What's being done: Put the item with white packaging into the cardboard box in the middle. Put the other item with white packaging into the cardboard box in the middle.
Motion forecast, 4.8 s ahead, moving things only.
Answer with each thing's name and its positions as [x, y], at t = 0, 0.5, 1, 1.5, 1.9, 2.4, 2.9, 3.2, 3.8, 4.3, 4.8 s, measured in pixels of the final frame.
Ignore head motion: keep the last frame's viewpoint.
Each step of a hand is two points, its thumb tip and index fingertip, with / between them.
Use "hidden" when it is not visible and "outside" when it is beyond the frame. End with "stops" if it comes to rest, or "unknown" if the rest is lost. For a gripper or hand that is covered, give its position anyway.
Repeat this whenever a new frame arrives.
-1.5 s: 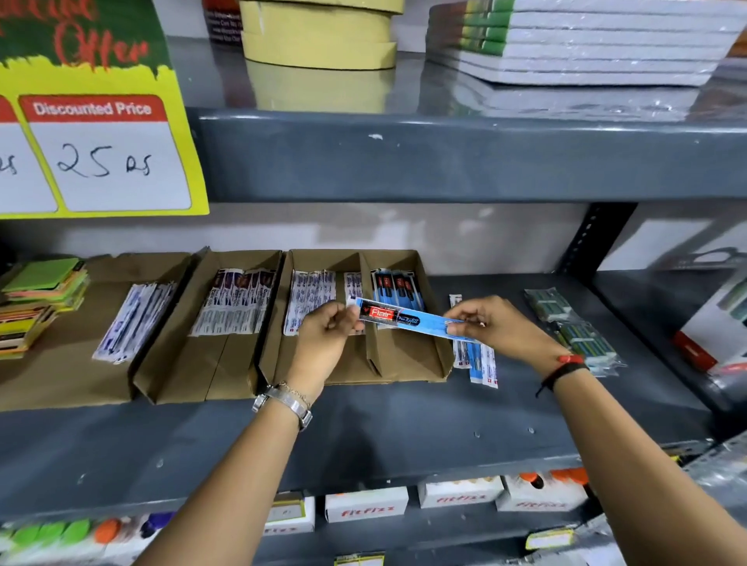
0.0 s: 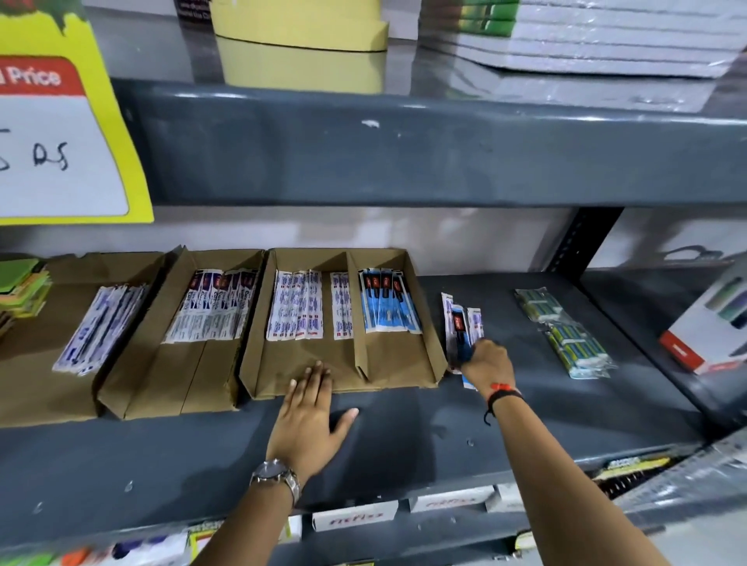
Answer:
blue Flair pen packet: [461, 334] [463, 334] [427, 324] [415, 337] [405, 293] hidden hidden hidden hidden hidden hidden
white pen packet: [476, 328] [476, 328] [476, 328] [476, 328] [476, 328] [476, 328] [490, 317] [402, 329] [326, 277] [281, 296] hidden
left hand: [354, 402]/[326, 360] [354, 403]/[325, 360] [350, 322]/[332, 303] [342, 310]/[345, 312] [377, 398]/[349, 359] [377, 402]/[350, 360] [374, 394]/[343, 354] [339, 311]/[343, 308] [292, 325]/[290, 317] [316, 409]/[301, 373] [320, 402]/[308, 362]
right hand: [469, 363]/[471, 362] [474, 361]/[474, 361] [459, 325]/[449, 318] [462, 332]/[455, 327] [416, 317]/[411, 302] [439, 310]/[431, 309] [500, 356]/[499, 357] [439, 327]/[433, 326] [405, 308]/[393, 304] [331, 325]/[322, 324] [397, 297]/[385, 294]

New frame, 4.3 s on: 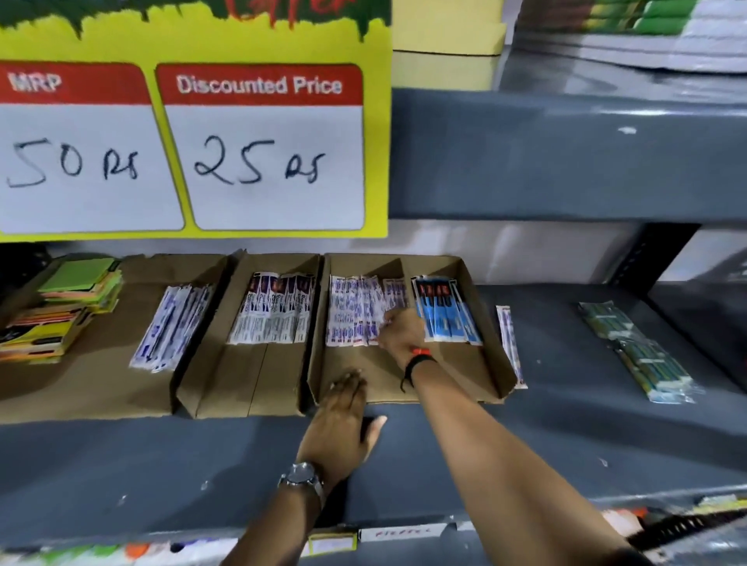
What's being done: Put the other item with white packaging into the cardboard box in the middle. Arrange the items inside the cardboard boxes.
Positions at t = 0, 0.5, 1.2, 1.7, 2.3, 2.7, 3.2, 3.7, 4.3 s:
white pen packet: [510, 345] [510, 345] [509, 343] [508, 295] [454, 329] [400, 291] hidden hidden hidden
left hand: [378, 419]/[361, 381] [383, 412]/[369, 370] [418, 409]/[400, 370] [413, 319]/[405, 309] [376, 303]/[385, 309] [394, 402]/[365, 392] [386, 399]/[370, 370] [375, 344]/[371, 306] [372, 338]/[368, 313]
right hand: [391, 333]/[381, 332] [462, 307]/[449, 303] [530, 382]/[536, 381] [576, 290]/[566, 299] [515, 339]/[510, 332] [420, 330]/[408, 316] [405, 328]/[398, 323] [390, 343]/[382, 325] [397, 328]/[389, 320]

